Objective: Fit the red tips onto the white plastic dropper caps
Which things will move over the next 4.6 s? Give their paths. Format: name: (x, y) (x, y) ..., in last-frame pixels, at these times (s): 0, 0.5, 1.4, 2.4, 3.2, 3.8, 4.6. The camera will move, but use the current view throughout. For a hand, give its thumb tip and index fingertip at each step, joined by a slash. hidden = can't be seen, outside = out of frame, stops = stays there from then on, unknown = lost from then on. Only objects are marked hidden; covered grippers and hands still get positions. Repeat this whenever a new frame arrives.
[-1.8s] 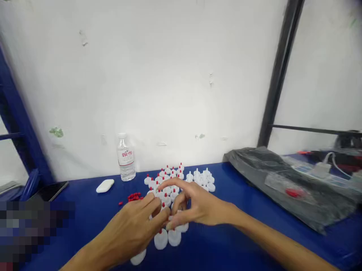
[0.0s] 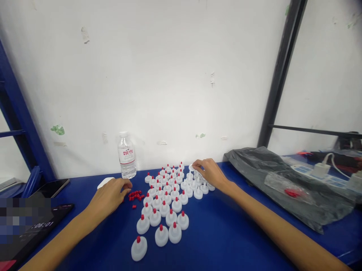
white plastic dropper cap: (183, 221) (183, 221) (183, 221) (177, 203) (168, 191) (207, 162) (212, 161)
small red tip: (183, 213) (183, 213) (183, 213) (172, 196) hidden hidden hidden
left hand: (128, 188)/(130, 189) (128, 190)/(129, 194) (133, 182)/(133, 183) (164, 203)/(169, 193) (168, 190)/(157, 209) (134, 181)/(136, 182) (130, 187)/(133, 189)
right hand: (195, 167)/(193, 167) (193, 168)/(192, 170) (190, 173)/(191, 177) (176, 211)/(170, 186) (171, 195)/(166, 190) (201, 162)/(202, 162) (210, 156)/(212, 165)

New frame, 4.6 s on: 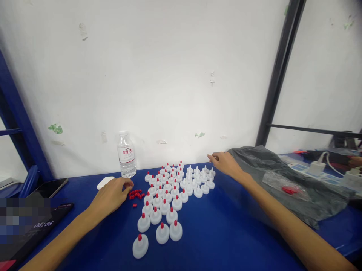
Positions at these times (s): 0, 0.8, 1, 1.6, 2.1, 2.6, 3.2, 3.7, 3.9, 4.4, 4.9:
white plastic dropper cap: (176, 231) (176, 206) (180, 197) (173, 205) (170, 196) (172, 199) (202, 154) (206, 175) (215, 197) (210, 198) (210, 198)
small red tip: (175, 223) (180, 206) (175, 198) (166, 194) hidden hidden hidden hidden hidden hidden hidden
left hand: (130, 186)/(132, 188) (140, 178)/(143, 177) (152, 193)/(158, 189) (161, 201)/(164, 207) (167, 190)/(155, 210) (161, 201)/(159, 210) (140, 176)/(135, 184) (136, 183)/(139, 180) (139, 187)/(138, 190) (140, 193)/(141, 194) (140, 192)/(141, 195)
right hand: (209, 155)/(211, 163) (179, 211)/(178, 209) (177, 202)/(175, 198) (166, 222)/(168, 199) (170, 204)/(166, 191) (168, 214)/(165, 193) (201, 157)/(198, 152) (202, 174)/(204, 175) (214, 198)/(213, 196) (185, 198)/(184, 191) (165, 252)/(161, 224)

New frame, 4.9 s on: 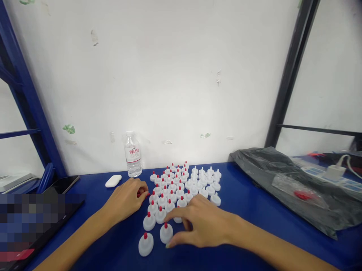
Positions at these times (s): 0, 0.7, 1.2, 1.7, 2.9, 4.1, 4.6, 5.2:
white plastic dropper cap: (166, 233) (172, 224) (177, 218) (177, 202) (199, 165) (201, 208) stops
white plastic dropper cap: (146, 245) (146, 245) (146, 245) (146, 245) (146, 245) (146, 245) (160, 248) (176, 220)
small red tip: (166, 225) (167, 219) (167, 215) hidden hidden hidden hidden hidden
small red tip: (145, 236) (145, 236) (145, 236) (145, 236) (145, 236) (145, 236) (154, 229) (163, 221)
left hand: (146, 191)/(147, 194) (156, 192)/(163, 189) (169, 217)/(167, 220) (170, 196)/(164, 212) (145, 171)/(136, 186) (160, 208)/(138, 219) (168, 224)/(159, 238) (170, 219)/(165, 231)
right hand: (170, 251)/(166, 223) (169, 238)/(168, 221) (166, 242)/(169, 206) (170, 211)/(178, 198) (195, 170)/(194, 164) (186, 196)/(193, 199) (181, 213)/(189, 210) (175, 237)/(178, 220)

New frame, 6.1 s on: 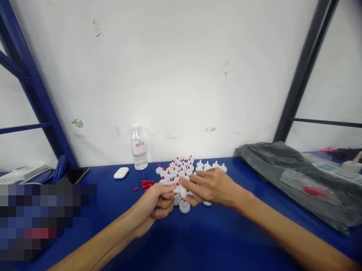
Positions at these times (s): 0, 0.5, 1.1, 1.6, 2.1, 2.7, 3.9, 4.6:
white plastic dropper cap: (182, 191) (188, 195) (190, 200) (213, 156) (216, 158) (216, 170) (217, 180) hidden
left hand: (180, 182)/(166, 198) (181, 194)/(172, 208) (182, 196)/(178, 207) (146, 163)/(142, 176) (145, 173)/(145, 174) (140, 177)/(142, 176) (140, 180)/(139, 183) (145, 169)/(144, 173)
right hand: (186, 193)/(184, 181) (189, 204)/(194, 205) (192, 205)/(193, 200) (213, 161)/(209, 156) (214, 160)/(210, 158) (212, 168)/(217, 171) (218, 176)/(217, 182) (191, 188)/(188, 183)

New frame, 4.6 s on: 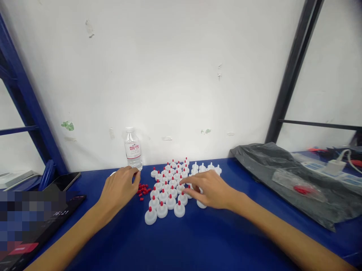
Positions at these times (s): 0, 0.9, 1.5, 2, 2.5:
white plastic dropper cap: (179, 210) (179, 204) (181, 199) (171, 204) (132, 165)
left hand: (138, 173)/(137, 177) (169, 200)/(177, 197) (170, 202)/(177, 199) (176, 207)/(174, 204) (137, 164)/(135, 160)
right hand: (185, 190)/(182, 186) (178, 206)/(175, 201) (178, 203)/(176, 193) (176, 208)/(183, 211) (180, 187)/(181, 192)

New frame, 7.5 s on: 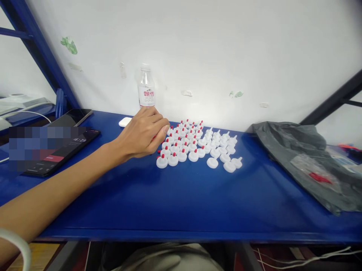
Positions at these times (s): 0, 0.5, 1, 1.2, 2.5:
left hand: (166, 130)/(166, 133) (166, 130)/(165, 135) (167, 131)/(166, 135) (173, 138)/(178, 136) (166, 127)/(165, 140)

